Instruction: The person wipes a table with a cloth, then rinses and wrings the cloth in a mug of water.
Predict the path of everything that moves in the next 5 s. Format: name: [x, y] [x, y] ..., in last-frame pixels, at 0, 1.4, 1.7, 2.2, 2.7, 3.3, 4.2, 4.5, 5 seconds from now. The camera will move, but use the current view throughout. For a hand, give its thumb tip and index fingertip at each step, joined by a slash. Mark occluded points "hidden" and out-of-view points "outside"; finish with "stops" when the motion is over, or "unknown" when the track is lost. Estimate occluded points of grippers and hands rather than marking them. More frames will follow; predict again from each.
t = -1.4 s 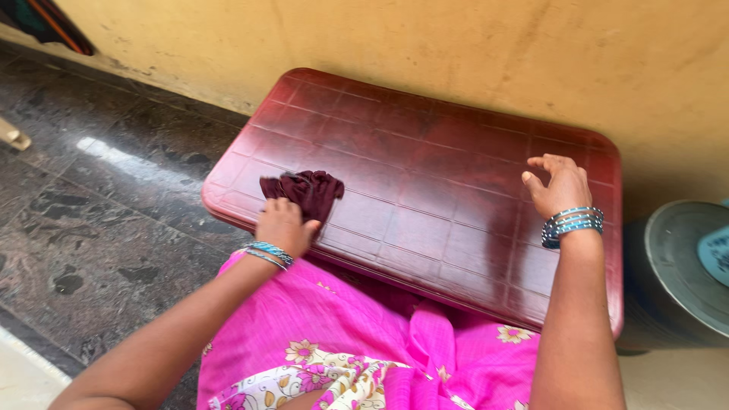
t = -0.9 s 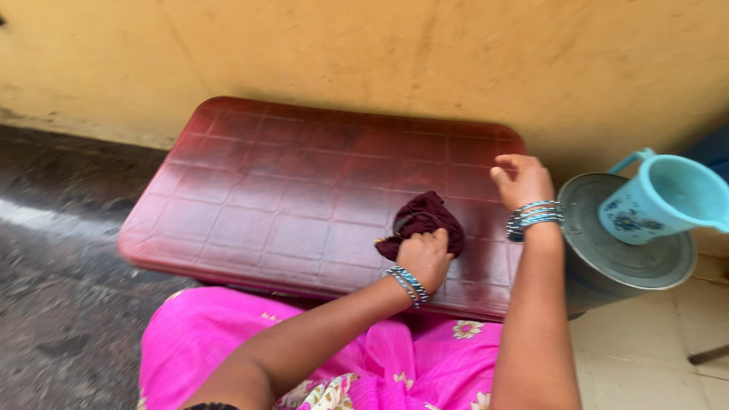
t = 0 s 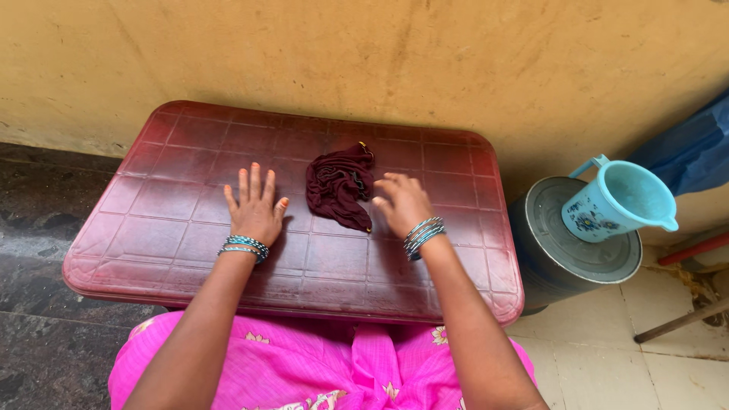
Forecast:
dark maroon cloth: [339, 186] [336, 134] [404, 152] [472, 184] [417, 233] [381, 229] [410, 218] [438, 189] [465, 154]
left hand: [285, 200]/[269, 172] [304, 205]/[290, 179] [304, 205]/[291, 179] [302, 204]/[289, 179] [304, 202]/[290, 177] [339, 208]/[335, 184] [444, 241]/[441, 219] [458, 206]/[453, 185] [478, 151]/[469, 142]
right hand: [377, 201]/[378, 184] [330, 150]/[328, 135] [395, 154]/[396, 139] [464, 175]/[478, 164] [411, 228]/[439, 239] [414, 194]/[420, 198] [454, 230]/[458, 218] [476, 212]/[480, 193] [486, 208]/[492, 181]

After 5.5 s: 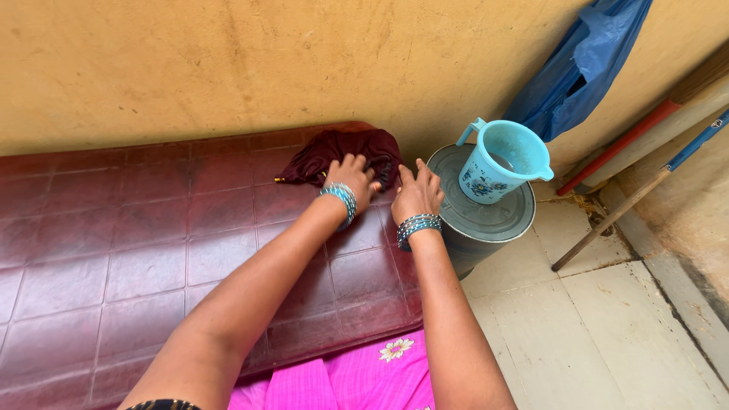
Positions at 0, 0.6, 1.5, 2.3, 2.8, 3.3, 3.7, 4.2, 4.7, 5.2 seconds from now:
dark maroon cloth: [344, 156] [354, 235] [287, 198] [293, 153] [235, 165] [235, 200] [271, 166] [318, 192] [289, 245] [303, 234]
left hand: [379, 185]/[370, 173] [357, 299]/[369, 282] [314, 197]/[315, 184] [284, 144]/[283, 122] [208, 179]/[208, 153] [222, 166]/[220, 160] [277, 101]/[282, 109] [285, 221]/[274, 198] [257, 260]/[264, 248] [236, 200]/[222, 172]
right hand: [401, 191]/[400, 167] [411, 210]/[395, 180] [345, 215]/[344, 200] [350, 217]/[348, 192] [348, 218]/[345, 196] [346, 217]/[343, 195] [346, 215]/[343, 194] [366, 192]/[360, 183] [313, 249]/[318, 236] [338, 203]/[337, 198]

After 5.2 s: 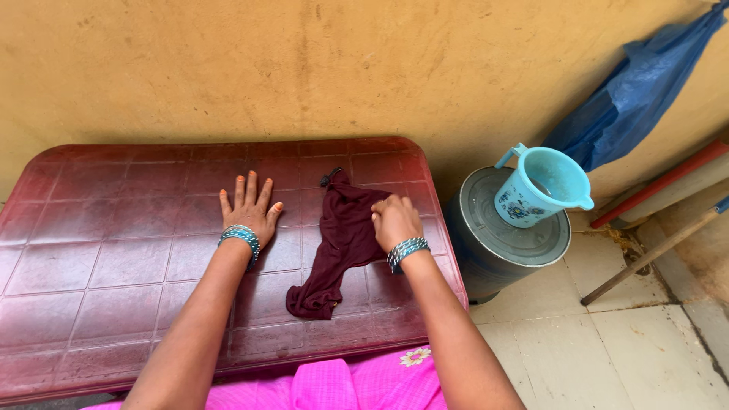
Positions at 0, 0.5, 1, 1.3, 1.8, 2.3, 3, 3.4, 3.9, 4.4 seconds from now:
dark maroon cloth: [339, 239] [337, 239] [350, 214] [344, 218] [345, 259] [320, 207] [307, 160] [304, 185] [291, 260] [244, 225]
left hand: [280, 204]/[269, 178] [286, 204]/[274, 179] [287, 205]/[276, 182] [287, 204]/[277, 181] [288, 202]/[277, 179] [290, 204]/[278, 180] [292, 201]/[280, 181] [288, 197]/[275, 175] [254, 197]/[246, 173] [200, 220]/[188, 196]
right hand: [374, 213]/[374, 208] [350, 208]/[353, 193] [351, 158]/[354, 148] [357, 199]/[357, 181] [369, 316]/[364, 287] [328, 238]/[326, 220] [327, 171]/[310, 154] [335, 223]/[311, 208] [298, 328]/[288, 302] [236, 273]/[234, 252]

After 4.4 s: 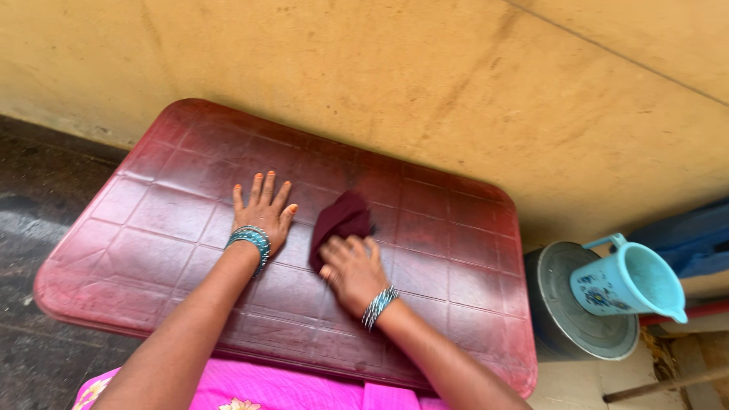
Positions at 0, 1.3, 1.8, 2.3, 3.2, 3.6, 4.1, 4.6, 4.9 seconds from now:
dark maroon cloth: [339, 228] [347, 210] [371, 254] [443, 272] [284, 227] [304, 180] [266, 237] [288, 195] [249, 162]
left hand: [293, 207]/[286, 180] [297, 208]/[287, 182] [289, 208]/[283, 181] [290, 194]/[284, 173] [254, 166]/[248, 152] [255, 166]/[250, 151] [256, 165]/[254, 150] [120, 142]/[124, 145] [85, 141]/[97, 144]
right hand: [321, 272]/[321, 250] [353, 264]/[331, 240] [440, 306]/[421, 288] [482, 278]/[491, 267] [287, 212]/[285, 197] [324, 140]/[314, 133] [296, 229]/[279, 220] [284, 143]/[291, 130] [196, 163]/[193, 132]

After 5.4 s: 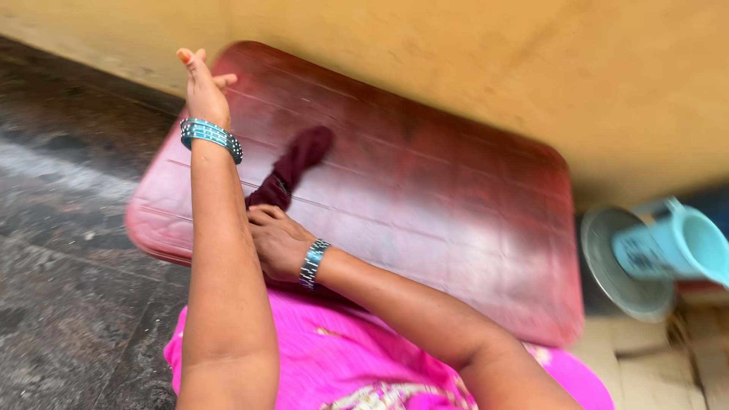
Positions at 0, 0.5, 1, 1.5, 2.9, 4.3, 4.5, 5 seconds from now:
dark maroon cloth: [287, 173] [441, 270] [549, 279] [433, 211] [534, 230] [472, 211] [457, 208] [454, 214]
left hand: [181, 54]/[199, 52] [360, 163]/[358, 144] [392, 185]/[386, 169] [332, 142]/[327, 131] [388, 213]/[395, 179] [441, 253]/[456, 225] [433, 252]/[438, 230] [413, 219]/[409, 184]
right hand: [243, 258]/[229, 240] [493, 338]/[483, 331] [611, 303]/[598, 299] [491, 154]/[469, 128] [571, 293]/[563, 279] [528, 211]/[528, 203] [498, 205]/[502, 204] [468, 196]/[485, 185]

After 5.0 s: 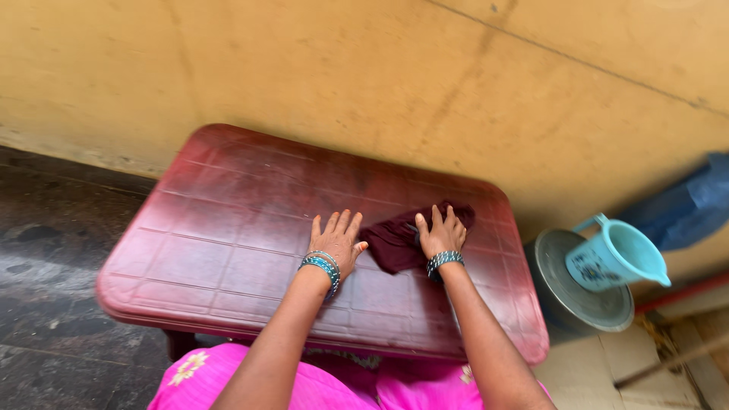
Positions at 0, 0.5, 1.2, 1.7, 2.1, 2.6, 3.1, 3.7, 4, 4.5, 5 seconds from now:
dark maroon cloth: [410, 237] [325, 183] [313, 172] [411, 209] [470, 220] [487, 267] [420, 262] [358, 237] [361, 231] [272, 161] [227, 158]
left hand: [366, 243]/[359, 213] [300, 202]/[276, 191] [313, 203]/[288, 189] [354, 240]/[345, 207] [352, 240]/[344, 213] [355, 239]/[346, 211] [368, 241]/[359, 224] [394, 280]/[388, 247] [386, 262]/[381, 233] [298, 162]/[287, 142] [233, 143]/[221, 125]
right hand: [417, 218]/[432, 207] [293, 200]/[296, 174] [311, 184]/[296, 165] [429, 199]/[419, 179] [495, 209]/[488, 190] [510, 274]/[520, 256] [411, 274]/[417, 246] [418, 233]/[429, 209] [424, 237]/[441, 219] stops

